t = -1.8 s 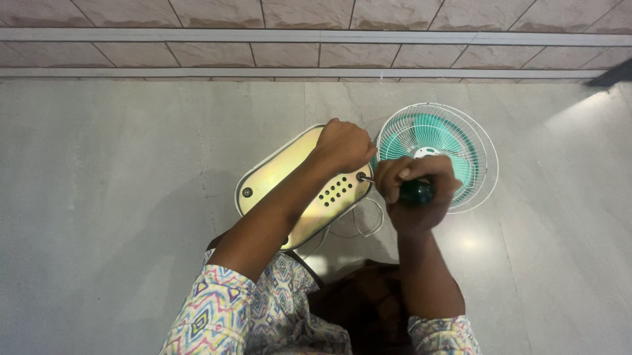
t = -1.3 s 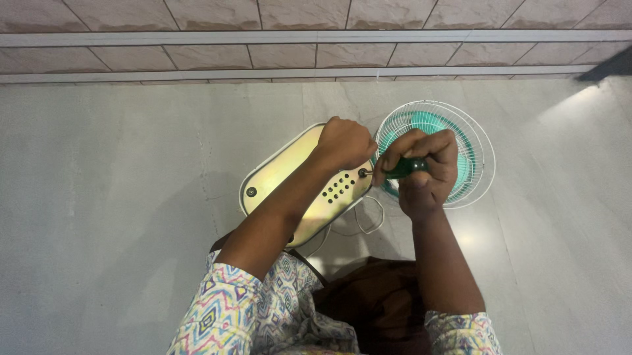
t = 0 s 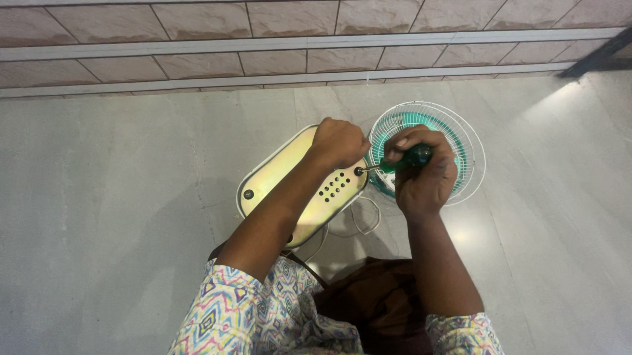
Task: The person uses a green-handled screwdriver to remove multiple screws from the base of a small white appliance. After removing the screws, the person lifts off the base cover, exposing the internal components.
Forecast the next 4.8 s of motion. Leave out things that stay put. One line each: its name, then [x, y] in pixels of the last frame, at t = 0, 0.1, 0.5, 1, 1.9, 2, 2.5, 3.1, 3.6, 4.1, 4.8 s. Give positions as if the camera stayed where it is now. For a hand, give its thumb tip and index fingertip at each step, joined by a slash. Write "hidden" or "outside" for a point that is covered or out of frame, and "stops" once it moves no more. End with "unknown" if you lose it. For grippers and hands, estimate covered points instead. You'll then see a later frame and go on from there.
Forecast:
green-handled screwdriver: [402, 161] [402, 160] [402, 165] [402, 162] [401, 169] [391, 170] [404, 151] [408, 159] [408, 162] [407, 170] [389, 175]
right hand: [446, 156]/[407, 149] [444, 153]/[407, 148] [451, 159]/[408, 155] [425, 164]/[404, 154] [412, 180]/[410, 161] [394, 179]/[396, 163] [438, 155]/[401, 145] [432, 164]/[408, 148] [424, 164]/[412, 155] [425, 178]/[411, 161] [357, 199]/[375, 147]

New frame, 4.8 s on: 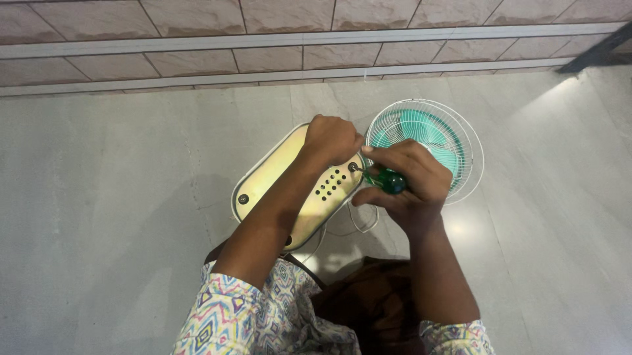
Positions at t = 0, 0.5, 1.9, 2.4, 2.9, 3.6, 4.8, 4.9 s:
green-handled screwdriver: [384, 178] [386, 181] [393, 171] [383, 177] [380, 197] [376, 133] [360, 256] [353, 258]
black rubber foot with screw: [353, 167] [353, 167] [369, 156] [360, 161] [356, 181] hidden hidden hidden
left hand: [360, 138]/[344, 149] [360, 140]/[345, 147] [354, 135]/[339, 145] [353, 135]/[339, 143] [351, 130]/[334, 140] [349, 123]/[337, 139] [335, 111]/[325, 128] [335, 109]/[325, 128]
right hand: [351, 204]/[369, 150] [364, 209]/[368, 158] [369, 162]/[369, 150] [363, 167]/[363, 156] [361, 186]/[362, 178] [356, 125]/[360, 123] [337, 251]/[349, 243] [329, 255]/[339, 238]

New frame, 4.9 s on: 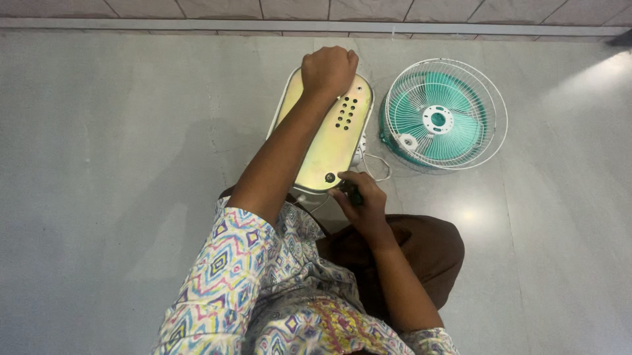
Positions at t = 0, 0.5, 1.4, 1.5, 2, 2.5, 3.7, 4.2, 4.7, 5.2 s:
green-handled screwdriver: [354, 195] [356, 189] [379, 166] [391, 146] [385, 109] [386, 111] [381, 107] [418, 99] [394, 79] [394, 77]
left hand: [352, 52]/[340, 74] [360, 77]/[342, 83] [362, 75]/[354, 87] stops
right hand: [331, 191]/[342, 175] [332, 189]/[341, 176] [355, 164]/[356, 150] [369, 142]/[370, 127] [363, 105]/[366, 98] [366, 103]/[367, 94] [360, 110]/[359, 92] [467, 57]/[458, 78] [430, 35]/[426, 53] [430, 30]/[426, 48]

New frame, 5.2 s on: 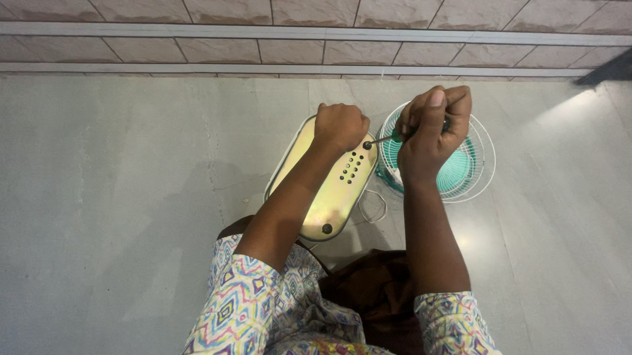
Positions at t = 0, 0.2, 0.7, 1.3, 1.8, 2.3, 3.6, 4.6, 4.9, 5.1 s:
green-handled screwdriver: [405, 134] [404, 133] [400, 137] [387, 127] [408, 135] [405, 131] [409, 126] [413, 112] [407, 113] [401, 114]
left hand: [364, 118]/[352, 132] [364, 118]/[353, 131] [364, 118]/[352, 133] [365, 125]/[357, 132] [366, 117]/[355, 129] [364, 116]/[354, 130] [370, 132]/[373, 133] [363, 149]/[371, 135] [361, 147]/[370, 135] [363, 143]/[373, 130]
right hand: [440, 94]/[435, 108] [438, 93]/[432, 107] [393, 124]/[397, 128] [405, 126]/[372, 123] [437, 134]/[423, 115] [452, 114]/[399, 132] [442, 119]/[422, 108] [468, 90]/[420, 89] [432, 98]/[423, 92] [410, 102]/[410, 93]

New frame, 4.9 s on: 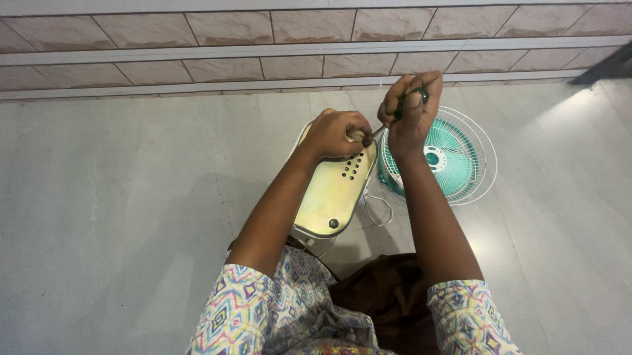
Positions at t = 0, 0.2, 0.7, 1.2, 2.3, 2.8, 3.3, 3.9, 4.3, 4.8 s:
green-handled screwdriver: [399, 111] [393, 113] [397, 112] [404, 113] [360, 207] [354, 212] [357, 217] [385, 169] [388, 172] [373, 165]
white fan body with brass-colored base plate: [329, 177] [328, 176] [330, 177] [330, 177] [320, 170] [320, 169] [319, 158] [311, 161] [311, 172] [308, 159]
black rubber foot with screw: [366, 142] [365, 143] [365, 142] [367, 142] [377, 152] [377, 152] [377, 152] [366, 159] [366, 165] [364, 165]
left hand: [359, 149]/[367, 138] [361, 145]/[369, 132] [361, 138]/[368, 134] [369, 154]/[368, 140] [370, 157]/[363, 140] [357, 175]/[323, 128] [353, 175]/[341, 124] [348, 178]/[345, 134] [371, 189]/[357, 162] [363, 186]/[352, 158]
right hand: [421, 96]/[413, 92] [399, 100]/[400, 93] [433, 93]/[395, 89] [435, 99]/[415, 96] [337, 214]/[341, 188] [329, 216]/[338, 191] [337, 205]/[342, 186] [364, 165]/[363, 159] [364, 171]/[365, 163] [356, 169]/[363, 160]

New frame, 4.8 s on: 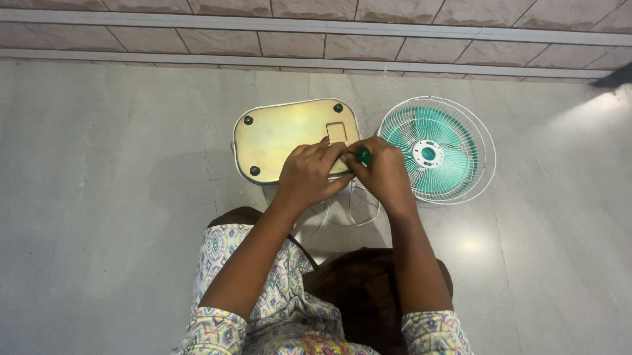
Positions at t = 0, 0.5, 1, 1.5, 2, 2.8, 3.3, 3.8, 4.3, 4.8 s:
green-handled screwdriver: [362, 156] [376, 158] [409, 163] [399, 143] [389, 139] [388, 137] [380, 132] [394, 124] [375, 124] [369, 124]
left hand: [350, 176]/[342, 146] [351, 170]/[346, 149] [347, 156]/[349, 146] [347, 159]/[348, 149] stops
right hand: [345, 158]/[353, 149] [349, 163]/[356, 150] [443, 151]/[432, 146] [428, 135]/[424, 124] [403, 127]/[409, 118] [396, 118]/[410, 115] [358, 108]/[389, 116] [404, 92]/[406, 97] [366, 114]/[384, 109] [346, 106]/[381, 123]

